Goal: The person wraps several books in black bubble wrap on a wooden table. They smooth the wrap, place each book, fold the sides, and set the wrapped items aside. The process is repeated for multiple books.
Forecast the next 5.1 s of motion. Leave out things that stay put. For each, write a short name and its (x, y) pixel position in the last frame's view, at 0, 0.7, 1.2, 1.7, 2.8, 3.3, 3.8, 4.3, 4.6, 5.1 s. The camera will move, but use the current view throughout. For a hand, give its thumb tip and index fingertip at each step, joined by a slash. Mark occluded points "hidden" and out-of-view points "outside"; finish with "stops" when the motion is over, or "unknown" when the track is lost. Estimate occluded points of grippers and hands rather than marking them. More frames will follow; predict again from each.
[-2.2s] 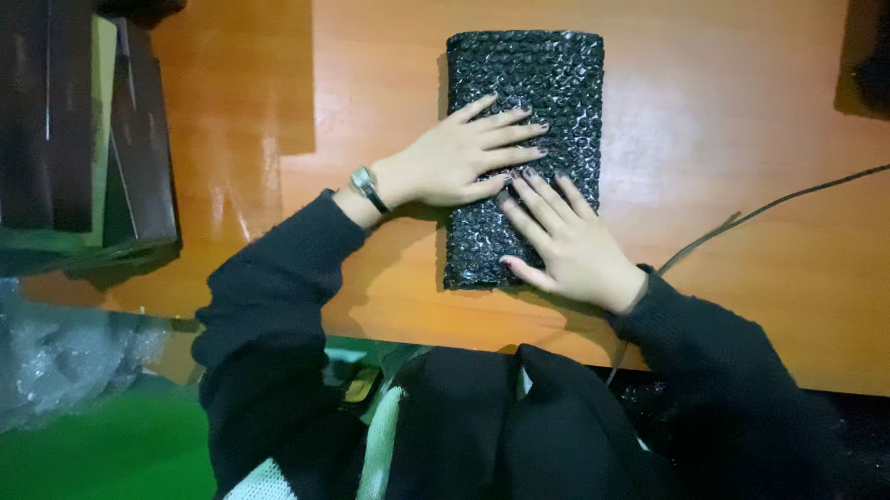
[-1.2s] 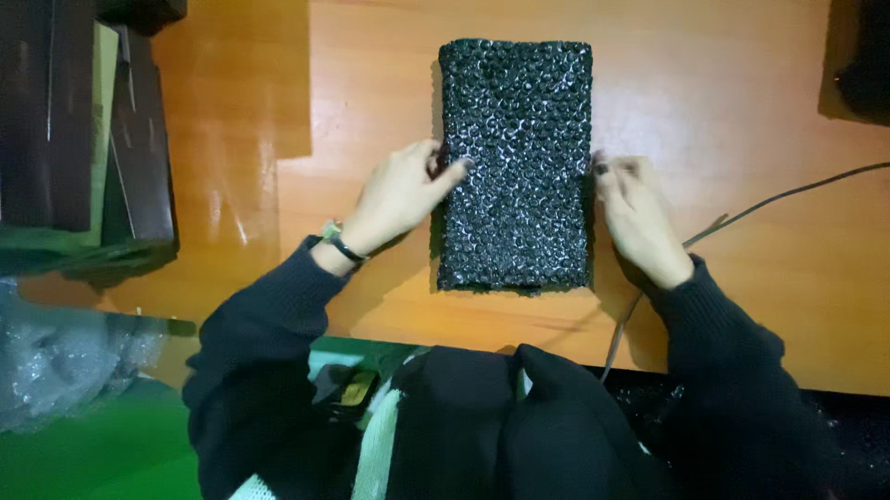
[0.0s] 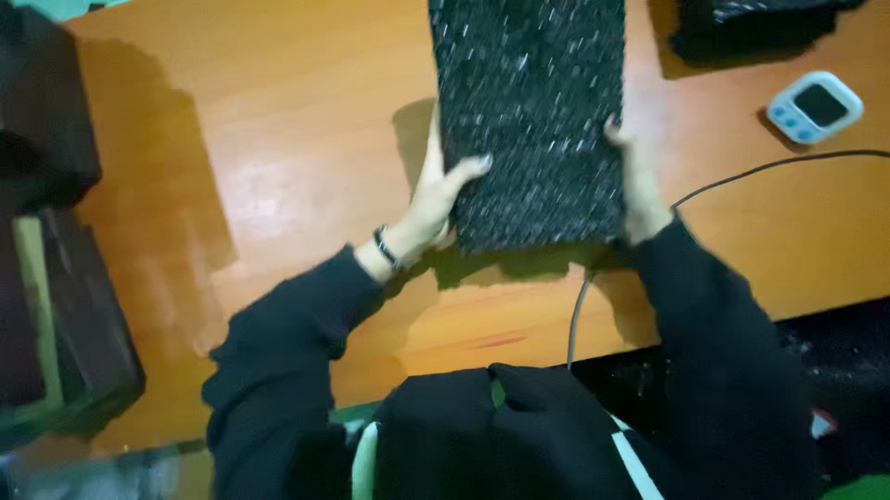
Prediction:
book wrapped in black bubble wrap: (531, 104) outside outside outside outside hidden hidden hidden hidden outside
black bubble wrap sheet with fragile tape: (827, 396) (827, 396) (827, 396) (827, 396) (827, 396) (827, 396) (827, 396) (850, 360) outside (717, 74)
left hand: (480, 165)/(448, 101) outside outside outside (656, 8)/outside (637, 105)/(656, 94) (631, 125)/(651, 118) (624, 131)/(645, 120) (599, 128)/(612, 116) (478, 123)/(484, 107)
right hand: (614, 128)/(591, 120) outside unknown

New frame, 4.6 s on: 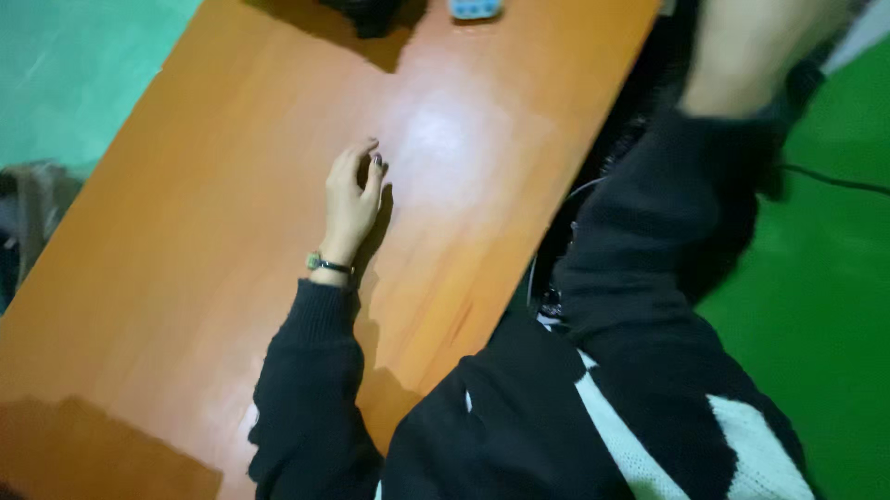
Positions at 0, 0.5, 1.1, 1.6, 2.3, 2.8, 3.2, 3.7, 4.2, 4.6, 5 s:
black bubble wrap sheet with fragile tape: (786, 97) (385, 85) (353, 163) (328, 131) (335, 174) (355, 169) (367, 164) (369, 164) (368, 168) (364, 165) (364, 200)
left hand: (375, 167)/(375, 148) (288, 255)/(288, 231) (266, 305)/(276, 275) (347, 273)/(320, 254) (334, 319)/(297, 302) (378, 310)/(342, 305) (384, 363)/(374, 350) (402, 333)/(402, 342) (399, 330)/(386, 325) (321, 360)/(307, 360) (398, 159)/(376, 134)
right hand: (638, 18)/(641, 18) (369, 252)/(368, 241) (404, 82)/(397, 38) (401, 110)/(402, 96) (438, 169)/(407, 156) (440, 238)/(399, 221) (433, 246)/(386, 228) (427, 240)/(386, 229) (419, 250)/(386, 228) (419, 259)/(373, 241) (430, 291)/(381, 261)

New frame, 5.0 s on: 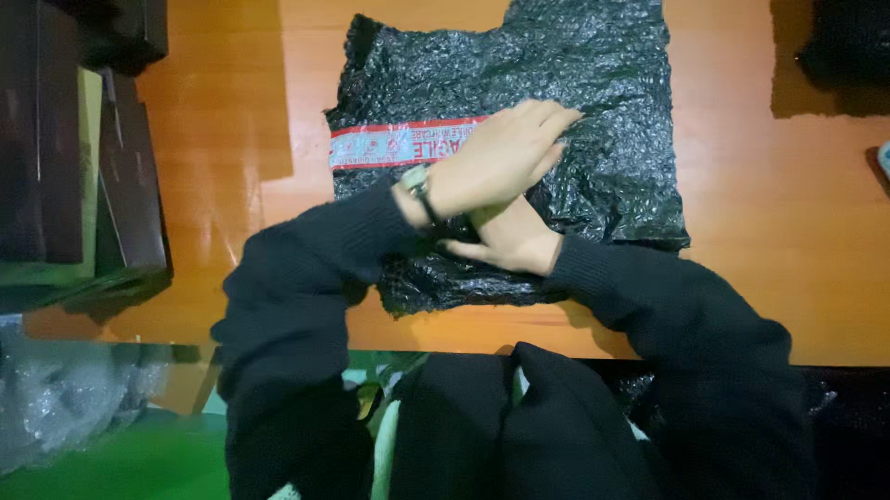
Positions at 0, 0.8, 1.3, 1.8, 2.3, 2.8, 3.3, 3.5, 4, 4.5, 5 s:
black bubble wrap sheet with fragile tape: (512, 160) (519, 172) (513, 172) (513, 173) (494, 171) (490, 163) (503, 179) (506, 180) (519, 184) (514, 185) (511, 180)
left hand: (561, 149)/(575, 112) (535, 156)/(542, 124) (428, 129)/(416, 76) (431, 219)/(431, 164) (478, 132)/(477, 77) (397, 105)/(382, 58) (487, 240)/(492, 185) (426, 232)/(416, 176) (495, 292)/(500, 226) (422, 249)/(405, 179) (475, 183)/(462, 122)
right hand: (448, 247)/(449, 185) (538, 116)/(538, 79) (591, 99)/(618, 56) (567, 143)/(577, 103) (517, 103)/(515, 57) (604, 53)/(614, 15) (525, 224)/(528, 173) (587, 223)/(603, 166) (522, 280)/(531, 215) (604, 212)/(601, 155) (538, 126)/(538, 90)

